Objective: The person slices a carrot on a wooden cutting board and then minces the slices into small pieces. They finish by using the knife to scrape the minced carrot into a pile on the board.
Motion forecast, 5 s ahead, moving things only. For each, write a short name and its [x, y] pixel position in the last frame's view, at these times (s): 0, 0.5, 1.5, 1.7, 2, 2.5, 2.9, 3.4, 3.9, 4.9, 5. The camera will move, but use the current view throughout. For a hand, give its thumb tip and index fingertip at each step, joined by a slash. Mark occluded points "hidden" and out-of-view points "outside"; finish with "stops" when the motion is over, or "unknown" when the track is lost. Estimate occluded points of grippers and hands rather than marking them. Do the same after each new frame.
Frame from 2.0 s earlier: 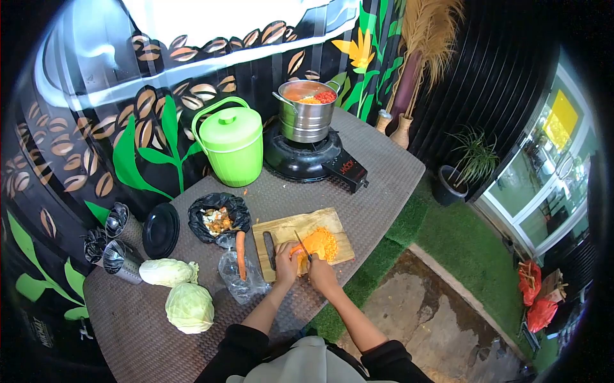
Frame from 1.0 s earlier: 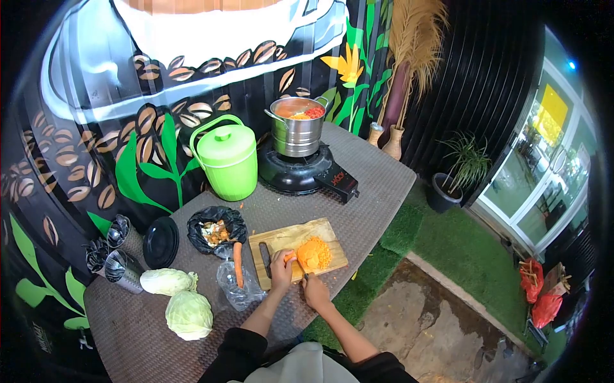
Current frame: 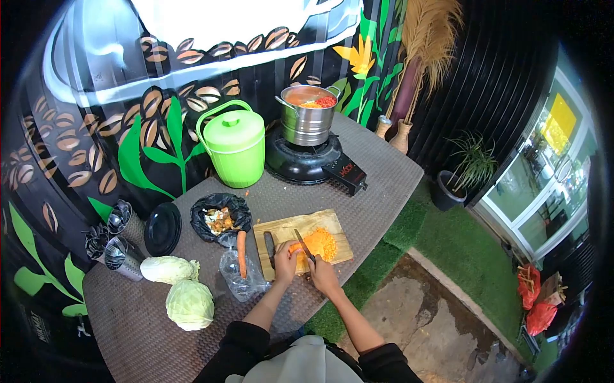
black-handled kitchen knife: [305, 247] [304, 247] [316, 244] [325, 242] [306, 252] [324, 249] [338, 251] [338, 251] [331, 250] stops
short carrot piece: [294, 247] [295, 248] [288, 245] [280, 244] [269, 248] stops
bunch of carrot slices: [300, 259] [300, 259] [300, 259] [300, 259] [300, 259] [309, 251] [320, 244] [322, 245] [318, 246] stops
left hand: [299, 251]/[297, 243] [298, 249]/[297, 243] [293, 246]/[290, 240] [286, 244]/[282, 239] [273, 245]/[269, 240] [302, 250]/[300, 242] [326, 256]/[319, 227] [325, 260]/[323, 233] [318, 255]/[321, 236] [311, 241]/[310, 234] [310, 240]/[308, 233]
right hand: [309, 259]/[316, 263] [308, 261]/[316, 262] [319, 260]/[325, 263] [325, 257]/[330, 262] [311, 265]/[317, 266] [324, 264]/[330, 266] [337, 265]/[340, 268] [338, 266]/[341, 270] [333, 265]/[337, 267] [334, 269]/[338, 273] [334, 269]/[337, 273]

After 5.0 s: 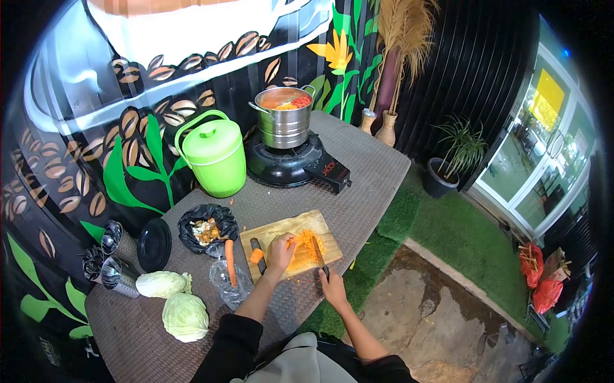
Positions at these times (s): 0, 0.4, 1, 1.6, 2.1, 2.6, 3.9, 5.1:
black-handled kitchen knife: [319, 255] [313, 255] [313, 258] [305, 254] [306, 251] [297, 253] [299, 265] [300, 264]
bunch of carrot slices: [298, 248] [294, 251] [297, 252] [291, 254] [288, 248] [285, 248] [281, 247] [280, 246]
left hand: [295, 243]/[293, 237] [295, 245]/[293, 240] [300, 260]/[296, 242] [298, 265]/[289, 240] [292, 257]/[282, 238] [288, 254]/[285, 242] [281, 246]/[279, 243] [282, 247]/[280, 245]
right hand: [321, 271]/[326, 274] [316, 270]/[321, 272] [315, 273]/[322, 275] [308, 271]/[316, 272] [307, 264]/[315, 266] [302, 266]/[310, 267] [304, 279]/[311, 282] [306, 277]/[313, 276]

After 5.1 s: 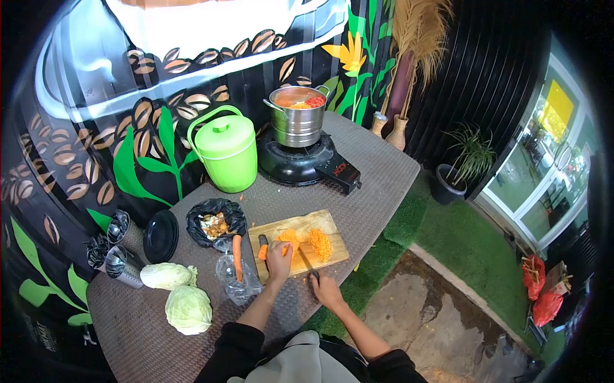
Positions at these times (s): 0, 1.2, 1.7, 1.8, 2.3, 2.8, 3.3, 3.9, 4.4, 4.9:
black-handled kitchen knife: [307, 262] [315, 253] [318, 253] [319, 251] [313, 251] [312, 249] [310, 251] [308, 249] stops
bunch of carrot slices: [289, 243] [305, 236] [305, 232] [303, 237] [291, 229] [285, 225] [276, 226] [270, 225] [271, 225] [276, 226]
left hand: [291, 245]/[289, 242] [297, 241]/[298, 237] [301, 235]/[300, 234] [306, 238]/[304, 238] [306, 246]/[306, 245] stops
right hand: [313, 275]/[319, 275] [318, 269]/[323, 271] [320, 268]/[325, 269] [321, 267]/[326, 270] [316, 267]/[324, 268] [314, 263]/[321, 265] stops

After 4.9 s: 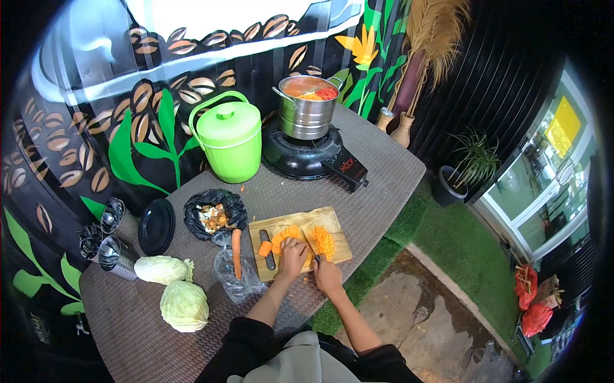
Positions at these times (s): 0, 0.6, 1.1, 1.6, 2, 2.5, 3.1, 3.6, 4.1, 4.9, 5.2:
black-handled kitchen knife: [310, 246] [319, 257] [319, 261] [337, 256] [334, 255] [328, 251] [316, 250] [313, 251] stops
bunch of carrot slices: [289, 235] [295, 251] [311, 261] [311, 261] [311, 261] [305, 244] [303, 238] [304, 232] [303, 237] stops
left hand: [307, 248]/[306, 245] [319, 250]/[310, 235] [313, 257]/[314, 252] [310, 245]/[314, 243] [308, 246]/[313, 244] [310, 249]/[312, 245] [306, 247]/[308, 244] stops
right hand: [315, 262]/[322, 261] [329, 267]/[334, 258] [329, 272]/[334, 264] [345, 273]/[350, 264] [342, 272]/[347, 264] [332, 272]/[337, 270] [318, 264]/[325, 267] [314, 263]/[321, 267] [314, 257]/[320, 262] [317, 258]/[323, 261] [312, 262]/[319, 266]

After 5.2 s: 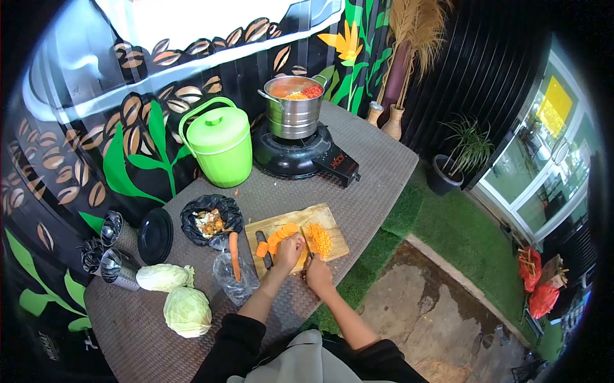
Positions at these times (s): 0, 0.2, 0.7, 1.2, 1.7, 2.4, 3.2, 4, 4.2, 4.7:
bunch of carrot slices: [285, 233] [284, 233] [285, 232] [284, 234] [287, 234] [287, 238] [288, 238] [293, 238] [296, 242] [289, 236]
left hand: [301, 244]/[301, 241] [303, 245]/[301, 241] [303, 245]/[301, 237] [302, 245]/[302, 236] [300, 241]/[296, 239] [299, 257]/[297, 253] [300, 255]/[296, 252] [297, 244]/[296, 241] [290, 233]/[289, 233] [298, 254]/[293, 249]

